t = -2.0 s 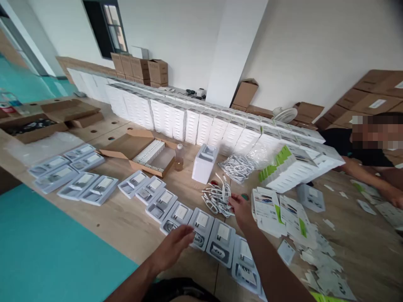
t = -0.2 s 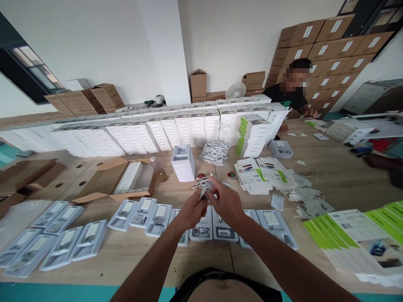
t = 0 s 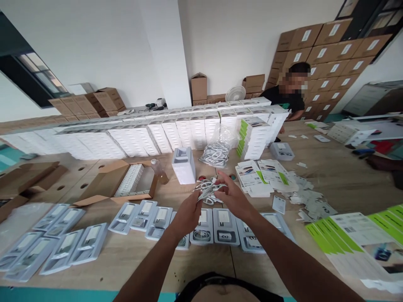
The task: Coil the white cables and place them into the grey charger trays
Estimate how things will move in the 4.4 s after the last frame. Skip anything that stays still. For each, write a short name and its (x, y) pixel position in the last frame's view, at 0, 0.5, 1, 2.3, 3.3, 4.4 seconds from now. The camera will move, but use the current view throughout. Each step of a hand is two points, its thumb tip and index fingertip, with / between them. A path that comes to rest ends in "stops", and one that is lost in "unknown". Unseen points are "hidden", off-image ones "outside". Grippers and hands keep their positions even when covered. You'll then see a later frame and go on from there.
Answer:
white charging cable: (208, 192) (212, 205) (210, 201) (207, 199) (233, 228) (225, 229)
left hand: (203, 201)/(206, 202) (207, 197)/(215, 209) (206, 205)/(208, 202) (205, 200)/(209, 203) (223, 235)/(226, 233) (218, 235)/(222, 227)
right hand: (215, 191)/(216, 172) (216, 196)/(218, 190) (219, 198)/(220, 201) (212, 197)/(214, 199) (246, 232)/(247, 229) (235, 233)/(231, 234)

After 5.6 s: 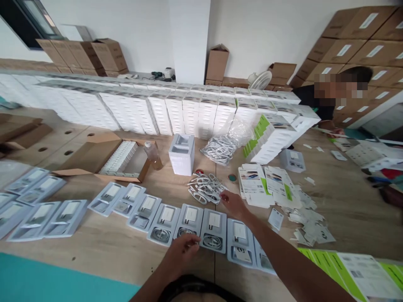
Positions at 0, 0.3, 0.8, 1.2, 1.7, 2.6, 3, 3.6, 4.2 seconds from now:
white charging cable: (215, 195) (211, 200) (199, 201) (200, 207) (209, 221) (203, 233) (204, 226) (206, 229) (204, 227)
left hand: (199, 244)/(202, 241) (207, 207)/(211, 207) (198, 201)/(202, 205) (203, 214)/(201, 221) (204, 219)/(209, 228) (200, 223)/(206, 237) (207, 236)/(204, 222) (201, 227)/(206, 224) (202, 227)/(208, 222)
right hand: (222, 200)/(220, 198) (214, 204)/(213, 200) (211, 204)/(210, 191) (210, 212)/(209, 211) (211, 221)/(210, 225) (206, 230)/(203, 233) (218, 225)/(212, 212) (217, 228)/(216, 230) (209, 224)/(209, 227)

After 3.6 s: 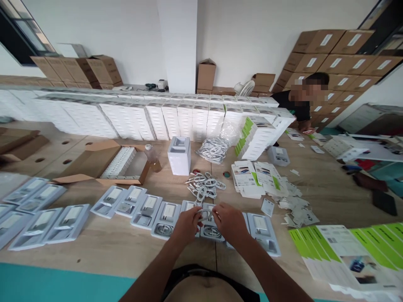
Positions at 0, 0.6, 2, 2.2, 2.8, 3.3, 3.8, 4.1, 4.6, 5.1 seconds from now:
white charging cable: (205, 215) (203, 213) (238, 237) (239, 240) (234, 238) stops
white charging cable: (201, 194) (201, 194) (201, 194) (201, 194) (201, 202) (212, 204) (229, 205) (225, 213) (222, 213) (222, 220)
left hand: (201, 213)/(205, 211) (202, 212)/(206, 208) (229, 250)/(239, 241) (232, 259)/(240, 246) (206, 208)/(205, 205) (210, 199)/(209, 199) (233, 211)/(231, 210) (228, 210)/(228, 223) (224, 210)/(222, 221) (223, 212)/(225, 227)
right hand: (215, 211)/(214, 214) (207, 208)/(208, 212) (250, 243)/(244, 241) (249, 251)/(241, 243) (242, 254)/(236, 246) (232, 219)/(227, 207) (234, 205)/(230, 205) (235, 212)/(234, 208) (234, 215)/(234, 218) (228, 211)/(228, 215)

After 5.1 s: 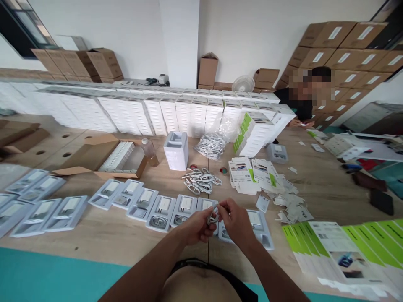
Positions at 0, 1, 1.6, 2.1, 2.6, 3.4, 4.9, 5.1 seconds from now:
white charging cable: (214, 215) (214, 213) (209, 209) (224, 231) (261, 236) (255, 234) (256, 239) (256, 239)
left hand: (214, 206)/(216, 221) (214, 210)/(215, 217) (208, 207)/(208, 213) (217, 235)/(221, 237) (243, 257)/(248, 250) (198, 251)/(201, 249) (190, 202)/(194, 203) (191, 209)/(193, 215)
right hand: (219, 205)/(219, 210) (223, 208)/(220, 207) (213, 204)/(212, 209) (229, 236)/(225, 233) (273, 248)/(268, 248) (262, 247)/(251, 236) (192, 206)/(193, 210) (201, 204)/(198, 201)

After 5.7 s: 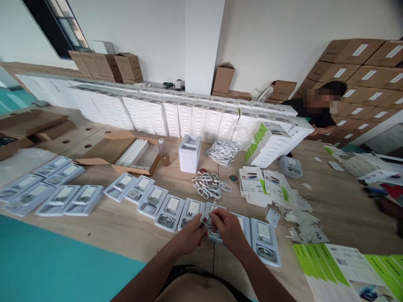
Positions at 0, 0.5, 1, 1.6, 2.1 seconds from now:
left hand: (206, 229)/(207, 227) (207, 229)/(208, 227) (204, 228)/(208, 211) (201, 216)/(206, 217) (205, 216)/(207, 215)

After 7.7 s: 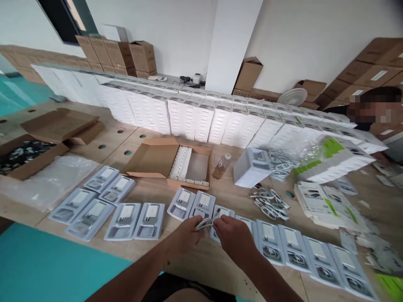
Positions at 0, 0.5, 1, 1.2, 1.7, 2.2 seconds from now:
white charging cable: (205, 224) (195, 220) (197, 217) (199, 223) (200, 224) (198, 228)
left hand: (207, 234)/(206, 232) (200, 227)/(200, 231) (188, 225)/(197, 214) (193, 225)/(198, 226) (196, 224)/(200, 232) (198, 226)/(202, 232)
right hand: (217, 224)/(216, 229) (198, 217)/(197, 220) (207, 217)/(204, 216) (207, 220)/(203, 219) (206, 226)/(206, 229) (202, 226)/(202, 230)

